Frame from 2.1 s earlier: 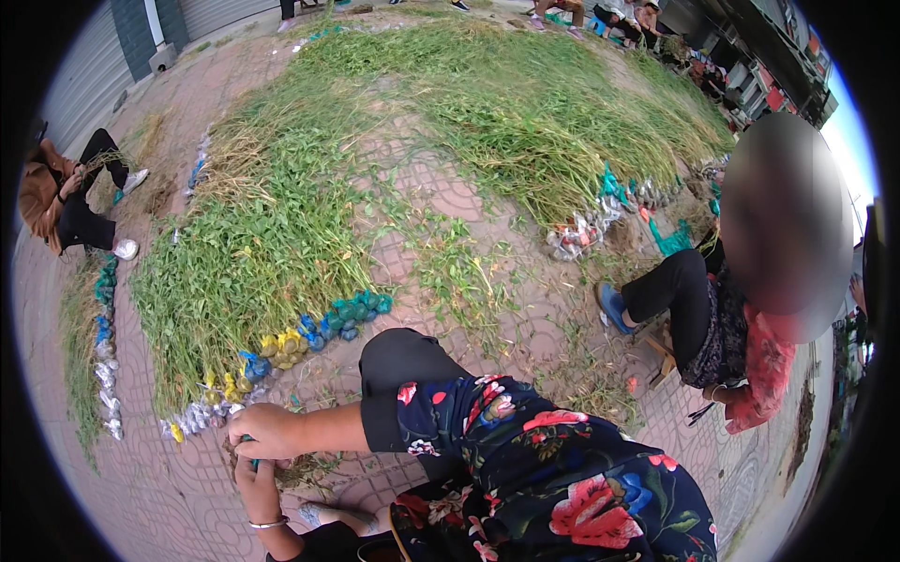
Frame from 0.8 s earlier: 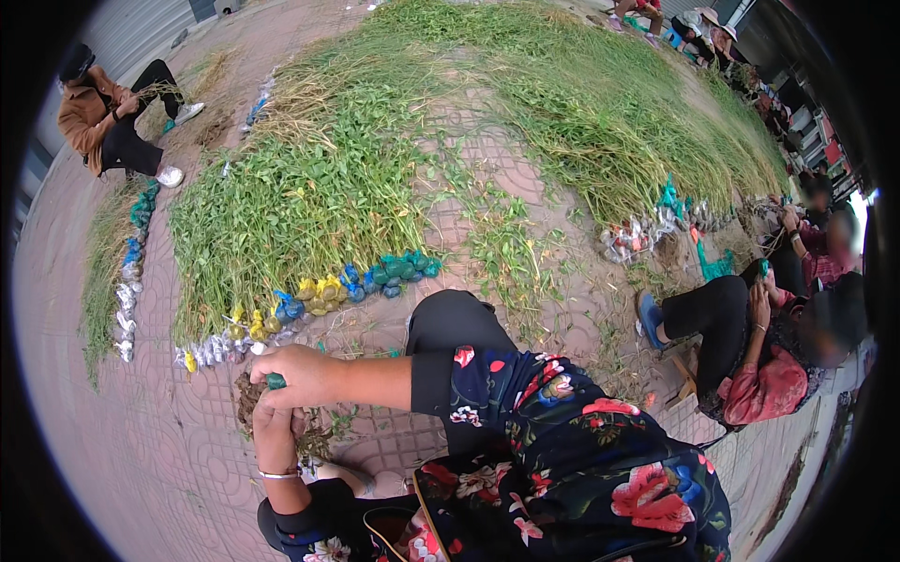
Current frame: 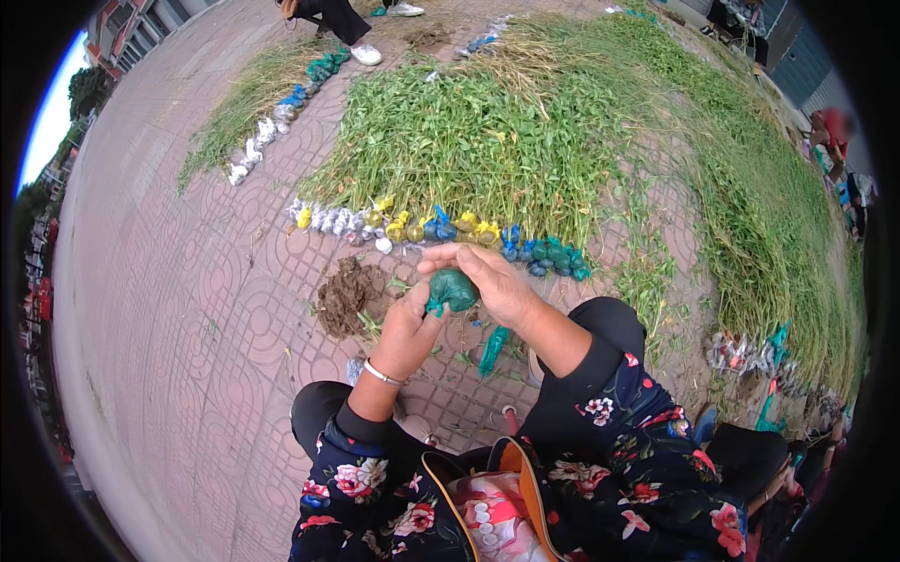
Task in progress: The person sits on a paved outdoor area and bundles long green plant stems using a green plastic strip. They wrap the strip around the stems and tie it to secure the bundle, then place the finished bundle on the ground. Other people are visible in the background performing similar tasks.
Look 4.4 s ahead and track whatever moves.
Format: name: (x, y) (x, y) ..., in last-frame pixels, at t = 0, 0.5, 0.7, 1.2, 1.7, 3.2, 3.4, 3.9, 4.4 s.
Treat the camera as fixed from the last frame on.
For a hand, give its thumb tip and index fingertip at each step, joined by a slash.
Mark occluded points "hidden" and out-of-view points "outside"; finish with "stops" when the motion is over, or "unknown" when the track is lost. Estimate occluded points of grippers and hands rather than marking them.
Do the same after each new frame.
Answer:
plant stem bundle with green plastic-wrapped root ball: (451, 289) (442, 299) (441, 294) (431, 303) (430, 297) (426, 297) (428, 298) (436, 304) (436, 303)
left hand: (444, 306)/(441, 296) (436, 314)/(436, 301) (435, 307)/(431, 299) (429, 315)/(423, 296) (432, 312)/(425, 306) (423, 303)/(433, 312) (426, 304)/(434, 311) (429, 316)/(439, 320) (429, 313)/(441, 320)
right hand: (456, 253)/(427, 257) (432, 287)/(428, 285) (436, 271)/(432, 276) (424, 284)/(425, 287) (422, 284)/(424, 285) (415, 300)/(413, 287) (413, 298)/(415, 290) (415, 308)/(414, 302) (414, 302)/(424, 298)

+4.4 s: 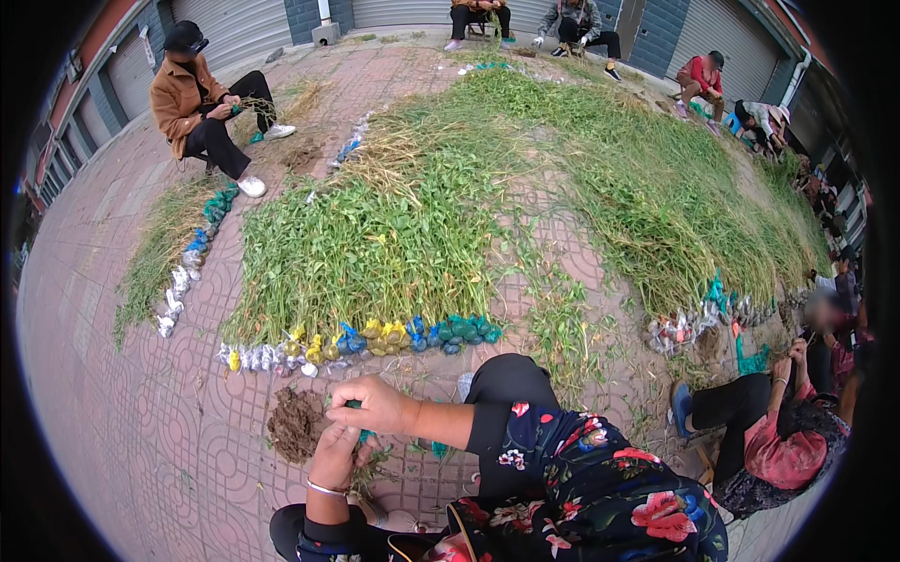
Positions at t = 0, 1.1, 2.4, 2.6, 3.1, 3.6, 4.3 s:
plant stem bundle with green plastic-wrapped root ball: (354, 412) (343, 397) (341, 406) (343, 408) (344, 412) (343, 414) (385, 420)
left hand: (353, 422)/(367, 424) (348, 415)/(347, 414) (355, 422)/(364, 431) (357, 420)/(366, 430) (354, 423)/(364, 424) (359, 432)/(362, 431) (330, 416)/(305, 386)
right hand: (333, 416)/(342, 411) (332, 406)/(326, 386) (332, 419)/(331, 400) (336, 422)/(337, 409) (334, 426)/(337, 416) (336, 429)/(335, 415) (368, 409)/(350, 398)

